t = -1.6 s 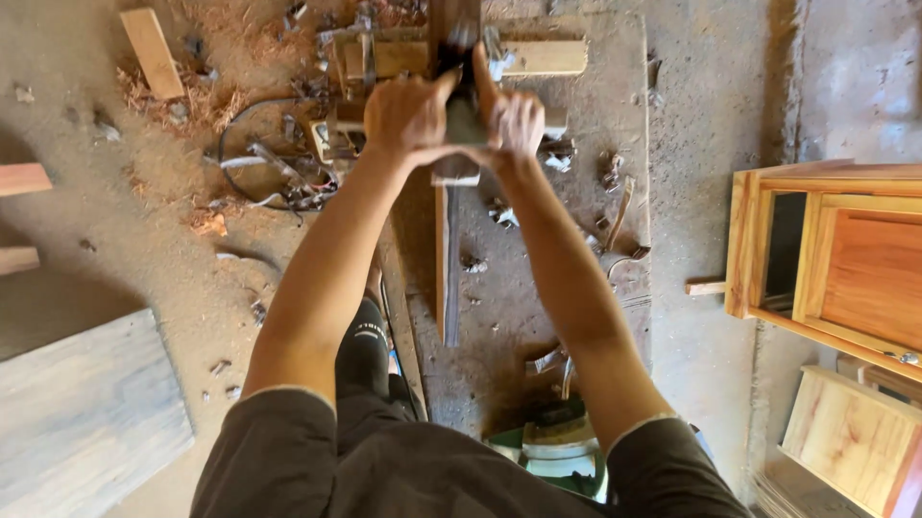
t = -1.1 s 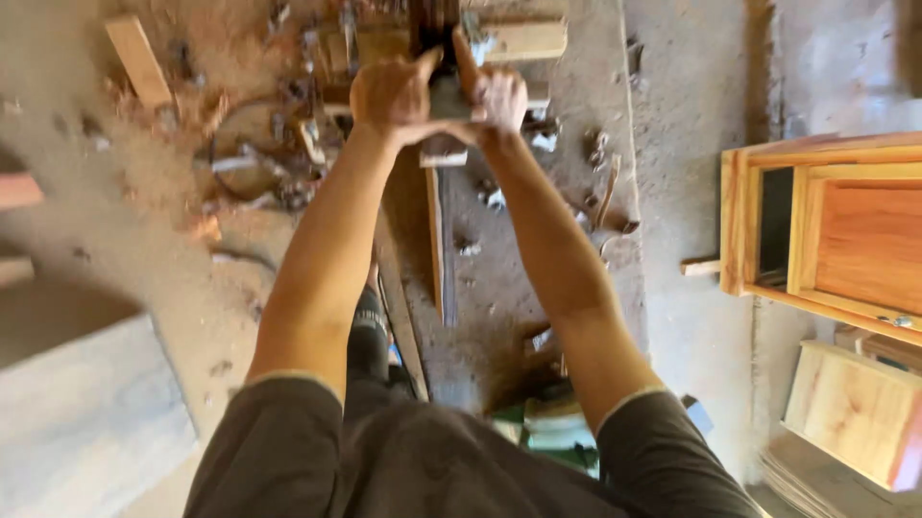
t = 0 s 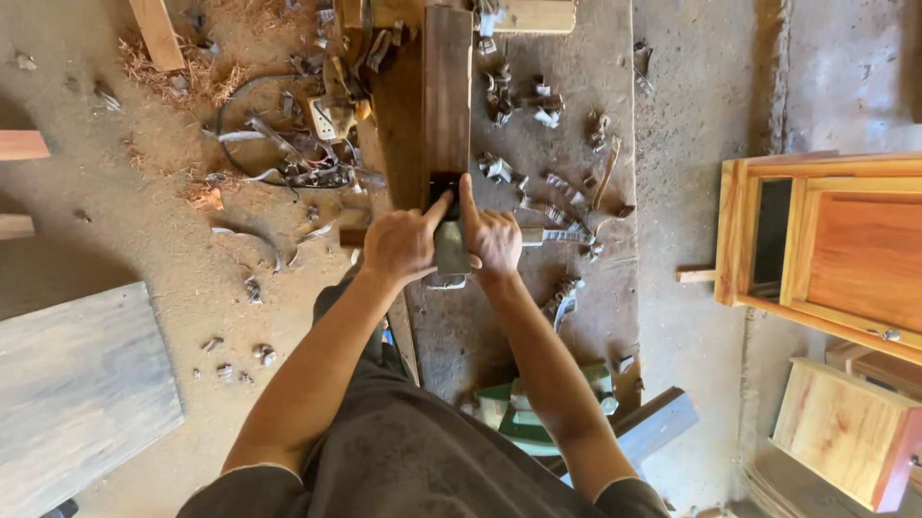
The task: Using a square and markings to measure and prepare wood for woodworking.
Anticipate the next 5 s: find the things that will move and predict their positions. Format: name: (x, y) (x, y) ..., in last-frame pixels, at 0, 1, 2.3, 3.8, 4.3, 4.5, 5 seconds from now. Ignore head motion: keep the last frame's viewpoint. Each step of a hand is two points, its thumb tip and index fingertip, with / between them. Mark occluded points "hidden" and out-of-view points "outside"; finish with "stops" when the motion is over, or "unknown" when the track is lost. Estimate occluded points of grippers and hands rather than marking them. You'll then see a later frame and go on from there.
wooden hand plane with cross handle: (448, 151) (525, 389) outside outside (561, 482) (569, 468) (579, 455)
short wood board with dark grain: hidden (466, 106) outside outside (710, 504) (700, 489) (702, 489)
metal try square: hidden hidden outside outside outside outside (539, 498)
left hand: (465, 250)/(445, 188) (461, 246)/(450, 207) (730, 515)/outside (745, 503)/outside outside/(688, 488) (704, 506)/(681, 464) (664, 507)/(684, 472)
right hand: (472, 220)/(474, 168) (525, 462)/(529, 419) outside outside/(462, 502) (488, 475)/(514, 469) (489, 456)/(524, 457) (484, 487)/(465, 483)

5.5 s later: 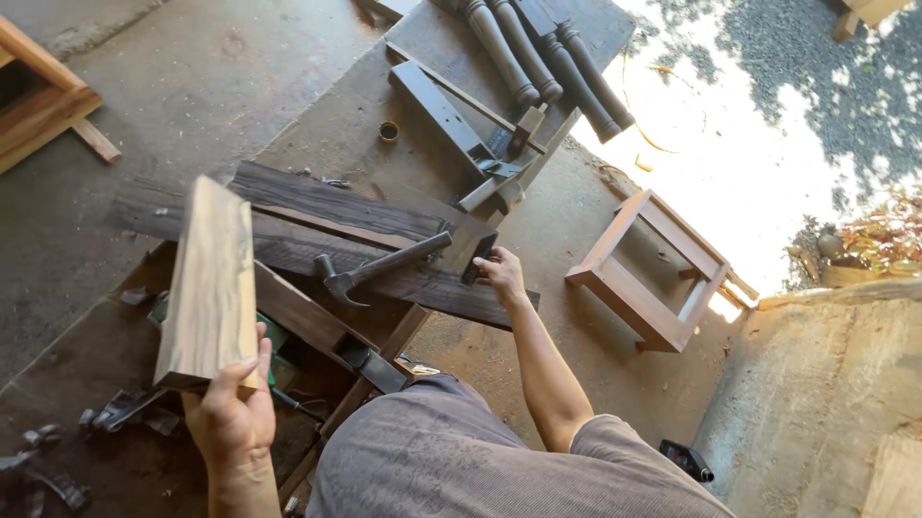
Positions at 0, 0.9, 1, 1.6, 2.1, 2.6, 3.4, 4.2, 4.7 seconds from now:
short wood board with dark grain: (210, 285) (322, 275) (313, 285) (242, 294) (263, 234) (280, 155) (279, 152) (315, 152) (315, 152)
metal try square: (478, 256) (345, 103) (330, 113) (364, 99) (340, 103) (433, 147) (443, 171) (481, 179) (489, 175)
left hand: (246, 362)/(199, 314) (385, 386)/(330, 303) (385, 392)/(328, 304) (375, 387)/(309, 295) (377, 293)/(308, 219) (334, 194)/(295, 155) (331, 196)/(288, 152) (359, 205)/(322, 156) (361, 198)/(321, 153)
right hand: (475, 257)/(478, 255) (423, 135)/(420, 127) (411, 137)/(407, 130) (409, 127)/(406, 122) (376, 131)/(375, 130) (459, 189)/(463, 190) (463, 230)/(485, 221) (482, 239)/(490, 232) (487, 233)/(492, 232)

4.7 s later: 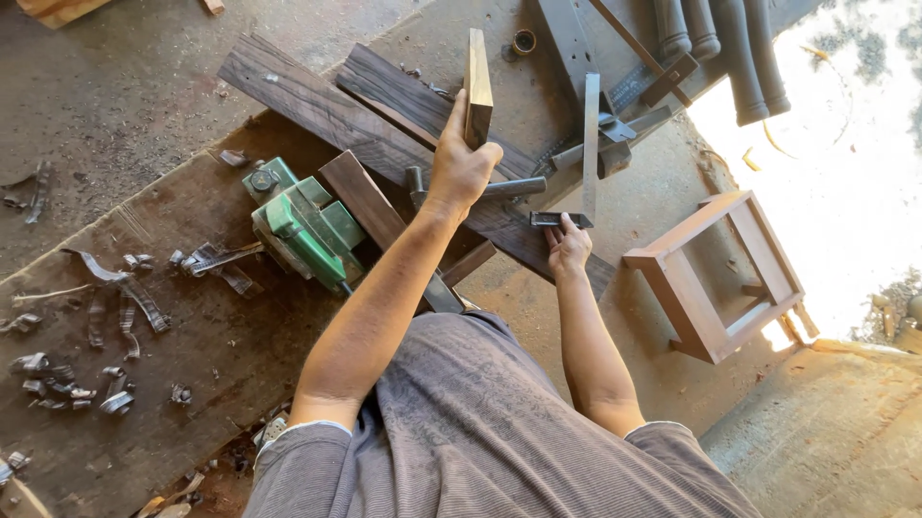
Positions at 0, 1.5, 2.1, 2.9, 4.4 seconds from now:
wooden hand plane with cross handle: (377, 224) (377, 224) (377, 224) (377, 224) (367, 246)
short wood board with dark grain: (477, 86) (215, 164) (92, 405) (123, 430) (123, 430)
metal try square: (591, 155) (596, 139) (236, 191) (328, 206) (475, 224)
left hand: (492, 148)/(461, 88) (254, 247)/(223, 210) (203, 377)/(182, 402) (356, 283)/(354, 278) (322, 236)/(372, 236)
right hand: (566, 214)/(571, 214) (574, 210)/(577, 206) (314, 241)/(315, 237) (359, 241)/(352, 208) (436, 236)/(414, 212)

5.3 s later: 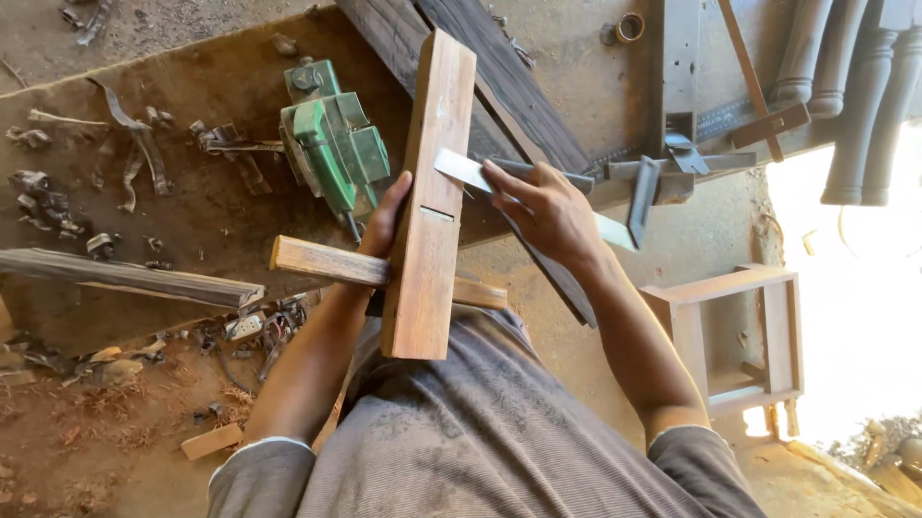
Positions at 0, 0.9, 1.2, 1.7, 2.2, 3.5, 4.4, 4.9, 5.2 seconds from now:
wooden hand plane with cross handle: (429, 194) (292, 168) (217, 254) (245, 237) (276, 247) (253, 354) (235, 341) (176, 364) (170, 368)
metal try square: (547, 206) (581, 227) (604, 97) (591, 174) stops
left hand: (405, 176)/(440, 193) (266, 177)/(318, 167) (165, 269)/(214, 237) (192, 305)/(176, 283) (283, 277)/(224, 293) (287, 408)/(248, 396) (290, 374)/(258, 377) (195, 381)/(164, 403) (186, 384)/(160, 403)
right hand: (498, 205)/(485, 170) (539, 217)/(530, 189) (599, 96)/(594, 101) (550, 111)/(566, 80) (344, 316)/(272, 301) (276, 361)/(232, 376) (286, 348)/(219, 364) (207, 383)/(130, 379) (199, 383)/(124, 382)

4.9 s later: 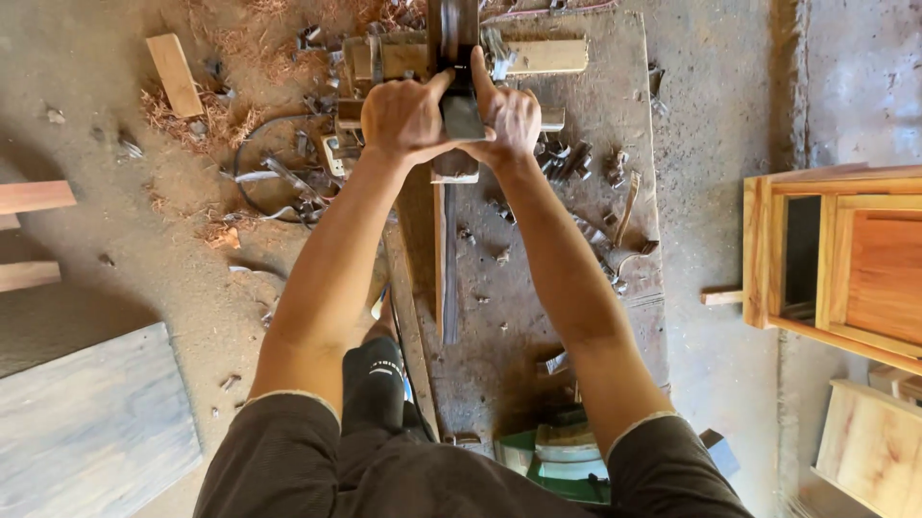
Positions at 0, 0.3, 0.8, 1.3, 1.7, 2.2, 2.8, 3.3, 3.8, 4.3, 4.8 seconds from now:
wooden hand plane with cross handle: (455, 66) (446, 50) (442, 32) (548, 348) (529, 330) (535, 318) (497, 261) (573, 263) stops
short wood board with dark grain: (447, 237) (447, 237) (447, 237) (414, 170) (469, 184) (497, 129) (502, 127) (679, 296) outside outside outside
left hand: (488, 146)/(444, 71) (479, 127)/(435, 55) (471, 119)/(430, 16) (430, 292)/(410, 243) (395, 186)/(468, 197) (390, 89)/(491, 132) (435, 77)/(494, 125) (564, 360)/(617, 291) outside outside (500, 344)/(546, 325)
right hand: (447, 121)/(485, 44) (444, 105)/(474, 24) (453, 108)/(480, 15) (515, 415)/(564, 375) (544, 383)/(529, 379) (560, 372)/(539, 350) (456, 300)/(488, 279) (571, 350)/(594, 334) outside outside outside

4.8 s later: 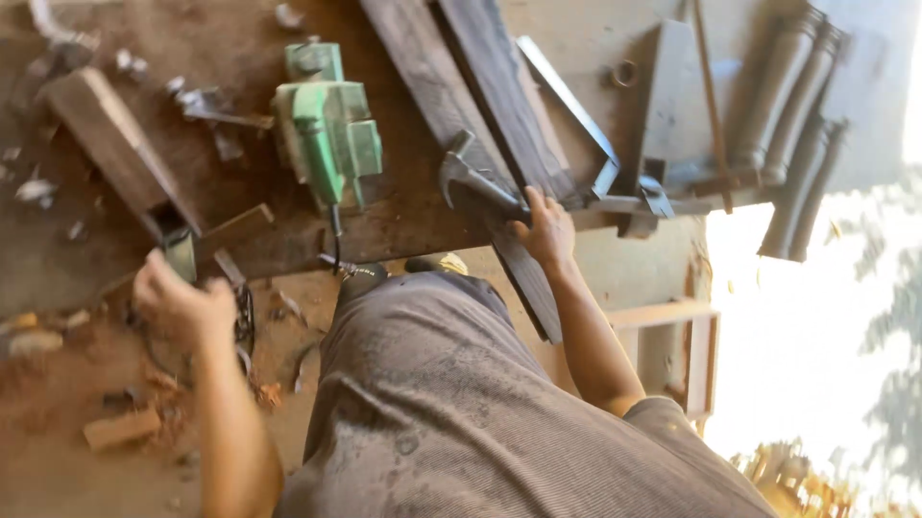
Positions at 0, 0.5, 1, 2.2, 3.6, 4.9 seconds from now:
wooden hand plane with cross handle: (132, 170) (169, 66) (165, 80) (99, 49) (388, 176) (474, 156)
metal try square: (573, 107) (573, 107) (573, 107) (573, 107) (573, 107) (573, 138)
claw hammer: (493, 193) (540, 231) (606, 283) (443, 276) (410, 293) (495, 281)
left hand: (210, 277)/(161, 248) (193, 183)/(186, 159) (285, 129)/(281, 130) (144, 104)/(116, 112) (420, 124)/(429, 60) (469, 118)/(448, 48)
right hand: (512, 222)/(528, 192) (529, 275)/(548, 270) (577, 289)/(584, 293) (455, 279)/(473, 271) (420, 274)/(419, 281) (590, 166)/(603, 157)

